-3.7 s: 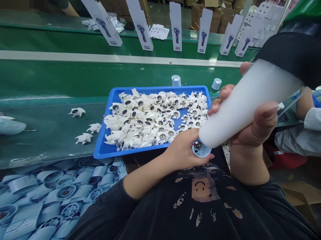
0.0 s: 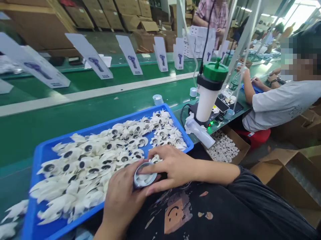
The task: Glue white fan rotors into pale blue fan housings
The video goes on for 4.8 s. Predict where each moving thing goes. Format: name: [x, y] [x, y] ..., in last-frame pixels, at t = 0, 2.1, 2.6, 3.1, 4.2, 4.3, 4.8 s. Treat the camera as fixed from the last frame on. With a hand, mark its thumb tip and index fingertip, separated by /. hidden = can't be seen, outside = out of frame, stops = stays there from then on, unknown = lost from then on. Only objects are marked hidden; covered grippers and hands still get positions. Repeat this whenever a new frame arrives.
pale blue fan housing: [145, 176] [152, 177] [150, 169] [153, 172] [155, 172] [154, 171] [152, 170]
white fan rotor: [144, 177] hidden [149, 170] [153, 173] [153, 172] [155, 170] [153, 169]
left hand: [153, 174]/[146, 160] [161, 177]/[159, 163] [162, 170]/[151, 153] [167, 179]/[157, 157] [167, 177]/[157, 155] [167, 176]/[156, 155] [163, 177]/[152, 153]
right hand: [145, 194]/[144, 174] [149, 181]/[150, 172] [155, 194]/[147, 170] [163, 197]/[155, 172] [170, 190]/[153, 173] [171, 189]/[153, 172] [181, 183]/[166, 172]

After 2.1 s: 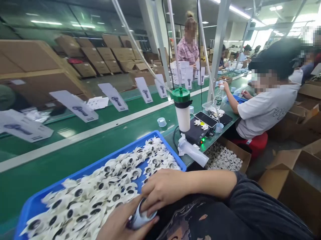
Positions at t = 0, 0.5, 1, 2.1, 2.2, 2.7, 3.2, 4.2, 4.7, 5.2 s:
pale blue fan housing: [141, 214] [139, 204] [141, 208] [144, 206] [143, 206] [141, 206] [102, 164] [111, 160] [181, 144] [138, 184]
white fan rotor: hidden [137, 206] [140, 208] [141, 207] [144, 205] [141, 204] [101, 163] [111, 159] [121, 180] [132, 203]
left hand: [151, 211]/[148, 195] [152, 202]/[140, 186] [156, 212]/[144, 189] [158, 210]/[145, 187] [158, 209]/[144, 187] [154, 211]/[140, 186] [115, 168]/[104, 160] [122, 166]/[111, 151] unknown
right hand: [140, 220]/[141, 208] [141, 234]/[134, 207] [149, 235]/[142, 207] [155, 225]/[141, 208] [156, 224]/[140, 208] [166, 213]/[155, 205] [199, 175]/[191, 176] [189, 174]/[182, 174] [177, 150]/[169, 137] [127, 213]/[120, 187]

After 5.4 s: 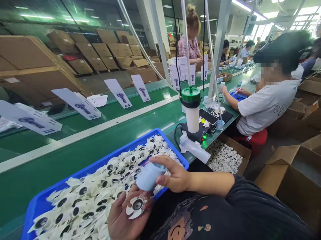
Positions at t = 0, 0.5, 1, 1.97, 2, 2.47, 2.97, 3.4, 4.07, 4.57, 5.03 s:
pale blue fan housing: [150, 177] [146, 190] [143, 203] [171, 187] [171, 187] [174, 186] [174, 185] [170, 183] [102, 189] [99, 196] [103, 202]
white glue dispenser with green cap: [192, 109] [192, 109] [179, 109] [165, 127] [161, 131] [149, 148] [149, 147] [159, 135] [169, 117] stops
white fan rotor: [136, 206] [134, 210] hidden hidden hidden hidden hidden hidden [122, 201] [135, 183] [142, 175]
left hand: [128, 186]/[142, 179] [148, 200]/[142, 181] [142, 212]/[140, 187] [179, 197]/[172, 172] [180, 197]/[173, 173] [181, 193]/[175, 177] [181, 192]/[174, 177] [177, 192]/[169, 170] [69, 201]/[111, 181] [69, 210]/[109, 182] [68, 216]/[111, 186]
right hand: [154, 185]/[144, 161] [151, 188]/[140, 180] [188, 117]/[186, 103] [175, 117]/[144, 142] [167, 119]/[140, 144] [158, 148]/[148, 150] [152, 152]/[148, 150] [151, 152]/[153, 140] [147, 235]/outside [137, 192]/[131, 194] [140, 181]/[144, 172]

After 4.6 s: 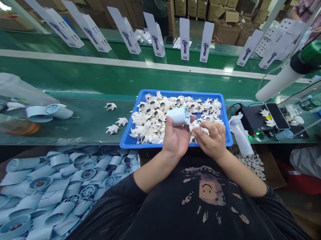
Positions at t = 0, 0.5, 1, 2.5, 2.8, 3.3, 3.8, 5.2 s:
pale blue fan housing: [179, 117] [180, 122] [174, 128] [187, 142] [194, 140] [203, 138] [198, 130] [219, 126]
white fan rotor: [196, 127] [201, 125] [208, 132] [189, 141] [197, 137] hidden hidden hidden
left hand: [167, 111]/[184, 112] [168, 115]/[186, 116] [175, 136]/[172, 117] [196, 144]/[193, 134] [198, 141]/[197, 132] [207, 154]/[206, 127] [186, 119]/[203, 116] unknown
right hand: [194, 134]/[190, 132] [199, 128]/[202, 124] [212, 136]/[205, 132] [193, 155]/[196, 149] [194, 158]/[195, 141] [215, 134]/[200, 125] [197, 139]/[192, 128] [224, 120]/[209, 127]

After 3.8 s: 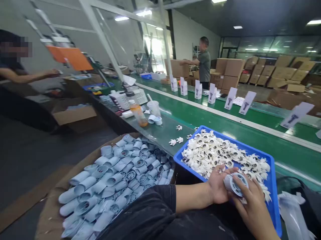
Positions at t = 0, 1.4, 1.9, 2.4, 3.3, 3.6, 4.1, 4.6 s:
pale blue fan housing: [236, 185] [266, 195] [264, 195] [268, 199] [186, 162] [173, 156] [173, 159] [187, 165]
right hand: [232, 194]/[232, 179] [274, 192]/[254, 189] [271, 195]/[255, 191] [277, 200]/[262, 199] [200, 169]/[196, 165] [186, 166]/[184, 153] [214, 173]/[213, 161] [235, 177]/[231, 170]

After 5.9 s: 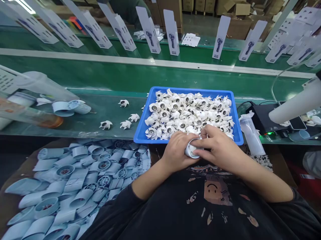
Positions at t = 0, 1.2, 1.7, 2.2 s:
pale blue fan housing: [193, 149] [221, 136] [212, 127] [205, 132]
white fan rotor: [194, 149] hidden [186, 139] [187, 135]
left hand: [201, 151]/[198, 139] [178, 119]/[195, 117] [181, 126]/[191, 125] [197, 146]/[194, 128]
right hand: [194, 151]/[195, 150] [199, 140]/[196, 128] [214, 130]/[215, 113] [210, 122]/[195, 129]

